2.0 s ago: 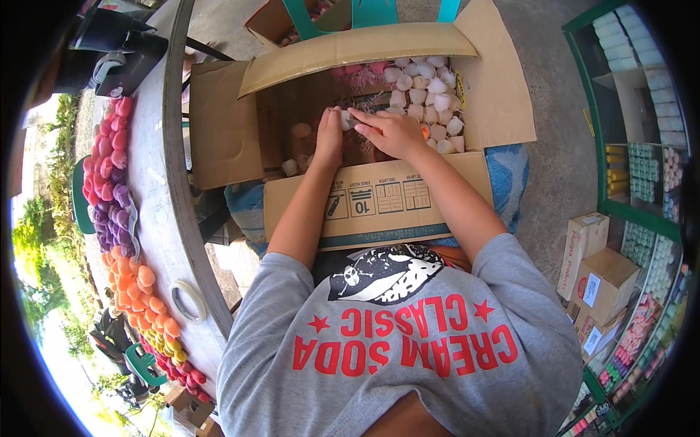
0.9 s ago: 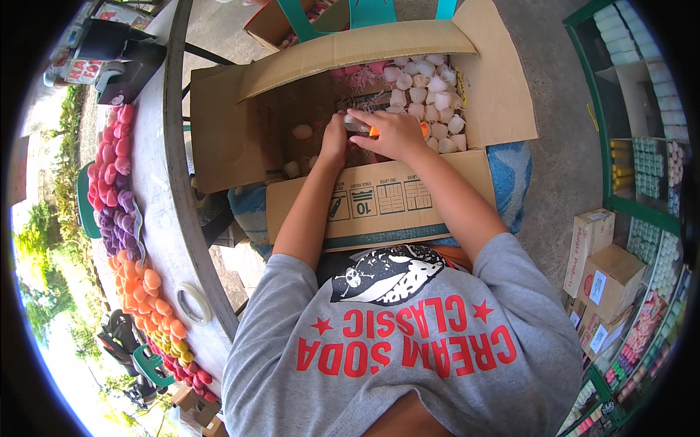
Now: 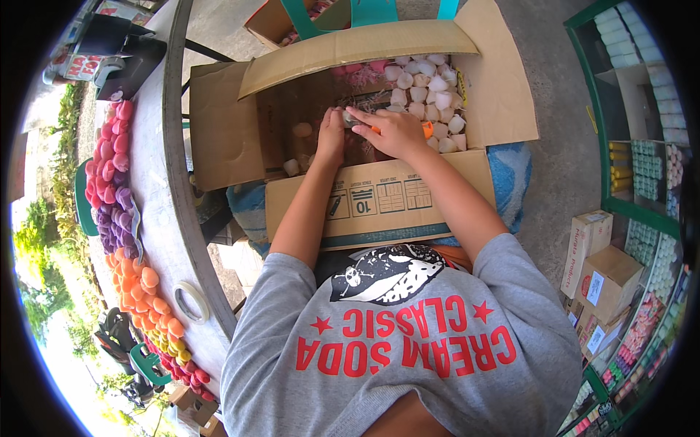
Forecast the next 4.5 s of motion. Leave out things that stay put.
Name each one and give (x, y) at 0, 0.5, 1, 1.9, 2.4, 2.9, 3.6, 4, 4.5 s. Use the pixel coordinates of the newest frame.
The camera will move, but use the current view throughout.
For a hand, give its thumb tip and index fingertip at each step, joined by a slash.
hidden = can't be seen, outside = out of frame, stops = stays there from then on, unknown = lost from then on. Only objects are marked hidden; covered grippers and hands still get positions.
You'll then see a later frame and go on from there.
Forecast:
orange utility knife: (383, 129) (393, 126) (383, 130) hidden hidden hidden (427, 134) (429, 131) (445, 131)
small white candle: (349, 118) (351, 118) (350, 119) (354, 120) (352, 119) (282, 120) stops
left hand: (337, 108)/(347, 112) (341, 110)/(350, 112) (338, 112)/(347, 113) (345, 110)/(349, 111) (348, 113)/(347, 109) (391, 134)/(381, 117) (337, 117)/(353, 124) (338, 116)/(349, 120) (344, 117)/(358, 123)
right hand: (358, 129)/(351, 111) (362, 125)/(355, 108) (360, 130)/(356, 110) (367, 123)/(362, 112) (374, 109)/(373, 101) (399, 85)/(401, 87) (370, 121)/(379, 132) (373, 119)/(383, 131) (394, 96)/(402, 114)

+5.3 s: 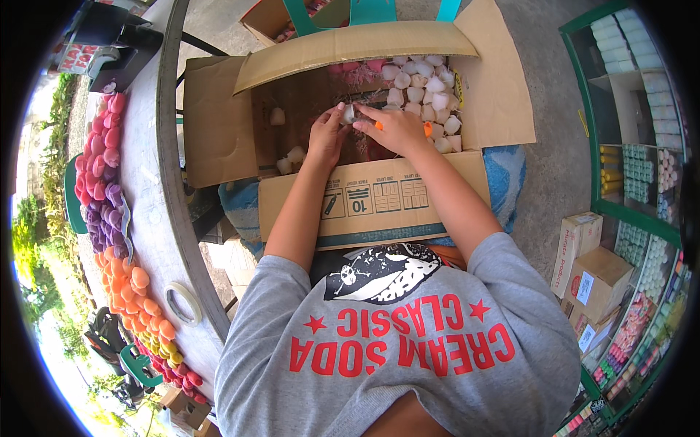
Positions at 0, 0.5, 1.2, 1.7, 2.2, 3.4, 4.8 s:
orange utility knife: (384, 126) (386, 125) (387, 126) (387, 127) hidden (426, 136) (424, 128)
small white candle: (348, 115) (351, 117) (356, 119) (355, 120) (360, 121) (353, 123) (280, 134)
left hand: (340, 106)/(345, 108) (343, 109)/(351, 113) (346, 110)/(356, 111) (345, 112)/(355, 111) (353, 115)/(359, 107) (344, 111)/(357, 116) (340, 105)/(351, 111)
right hand: (358, 128)/(358, 106) (359, 127)/(358, 110) (365, 121)/(367, 114) (364, 127)/(362, 114) (368, 118)/(363, 109) (360, 114)/(361, 100) (367, 118)/(372, 113)

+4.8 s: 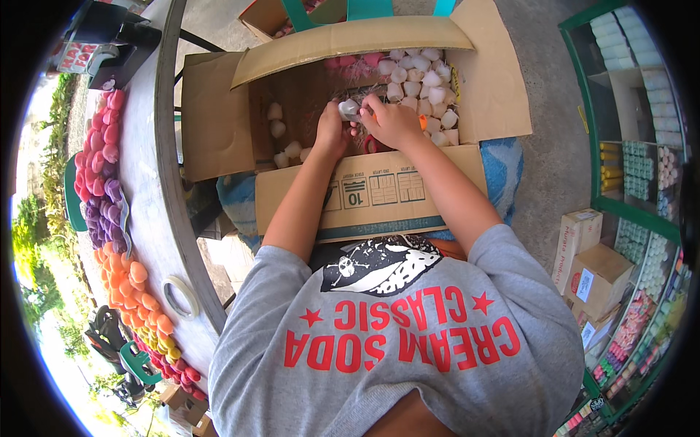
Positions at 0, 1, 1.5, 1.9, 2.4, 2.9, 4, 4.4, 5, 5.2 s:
orange utility knife: (421, 122) (434, 136) (380, 120) (380, 120) (382, 121) (385, 118) (382, 119) (383, 119) (423, 124) (411, 121)
left hand: (337, 99)/(349, 106) (339, 110)/(348, 114) (335, 107)/(337, 101) (339, 103)/(343, 100) (339, 106)/(344, 101) (347, 109)/(342, 99) (340, 106)/(342, 98) (344, 108)/(345, 96) stops
right hand: (364, 113)/(369, 108) (379, 94)/(393, 91) (354, 123)/(358, 103) (356, 124)/(359, 102) (356, 122)/(358, 105) (360, 118)/(355, 103) (358, 119)/(354, 100) (360, 118)/(355, 102) (358, 114)/(351, 97) (358, 113)/(354, 95)

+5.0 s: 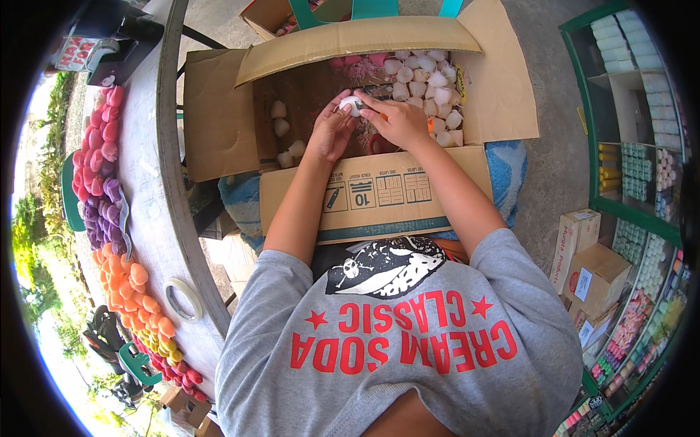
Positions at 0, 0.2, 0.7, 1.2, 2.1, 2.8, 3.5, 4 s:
orange utility knife: (429, 125) (417, 121) (388, 113) (382, 125) (380, 126) (381, 126) (397, 106) (422, 112)
small white candle: (351, 106) (352, 105) (338, 108) (343, 113) (346, 114) (344, 117) (368, 134) (294, 129)
left hand: (347, 106)/(348, 92) (347, 106)/(348, 90) (327, 99)/(344, 104) (332, 99)/(345, 108) (334, 102)/(347, 107) (334, 104)/(343, 113) (364, 115)/(371, 128) (340, 120)/(329, 109)
right hand: (364, 113)/(357, 96) (364, 112)/(360, 94) (367, 112)/(366, 90) (359, 126)/(351, 107) (354, 131)/(351, 101) (356, 132)/(355, 96) (377, 100)/(389, 72) (403, 101)/(406, 88)

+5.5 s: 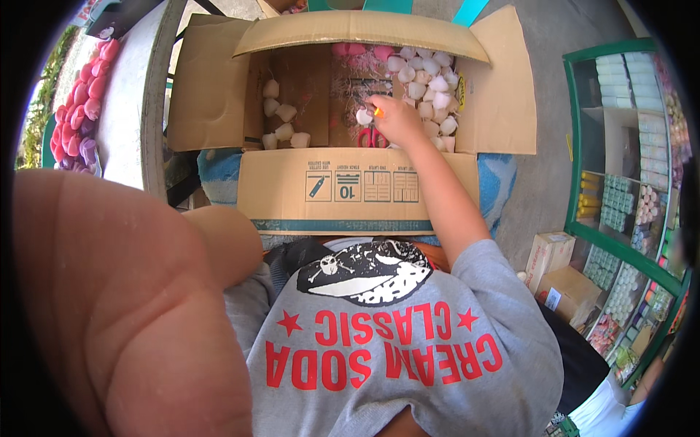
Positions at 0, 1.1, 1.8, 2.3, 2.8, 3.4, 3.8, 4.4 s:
orange utility knife: (380, 113) (376, 118) (401, 110) (407, 130) (383, 111) (378, 119) (426, 137) (377, 117)
small white candle: (364, 116) (336, 101) (345, 106) (316, 97) (289, 91) stops
small white candle: hidden hidden hidden hidden (355, 105) (349, 112) (352, 123) (354, 109)
right hand: (376, 114)/(367, 104) (363, 116)/(373, 109) (386, 103)/(396, 102) (377, 134)/(387, 120) (358, 118)/(374, 106) (367, 119)/(373, 114) (391, 102)/(391, 104) (367, 114)/(374, 113)

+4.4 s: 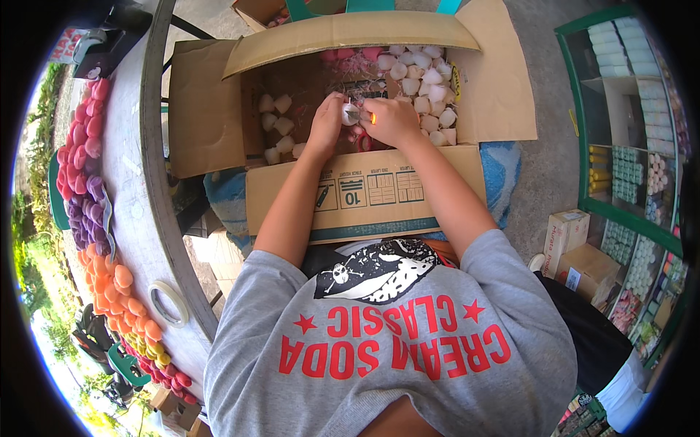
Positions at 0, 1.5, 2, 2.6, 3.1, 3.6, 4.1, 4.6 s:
orange utility knife: (374, 118) (378, 114) (376, 113) (374, 125) (375, 112) (425, 87) (426, 85) (389, 101)
small white candle: (349, 114) (292, 119) stops
small pale peach candle: hidden (338, 111) (330, 101) (340, 115) (345, 104) (376, 97) hidden hidden
small white candle: hidden hidden hidden hidden hidden hidden (411, 80) (355, 102)
left hand: (340, 96)/(350, 105) (336, 99)/(345, 104) (332, 95)/(333, 92) (330, 97)/(343, 111) (333, 96)/(344, 101) (366, 108)/(359, 85) (362, 56)/(356, 51) (345, 94)/(363, 97)
right hand: (363, 116)/(370, 114) (356, 118)/(363, 102) (364, 113)/(373, 109) (359, 127)/(365, 121) (363, 115)/(369, 106) (419, 91)/(429, 78) (409, 86)/(422, 75) (368, 102)/(372, 92)

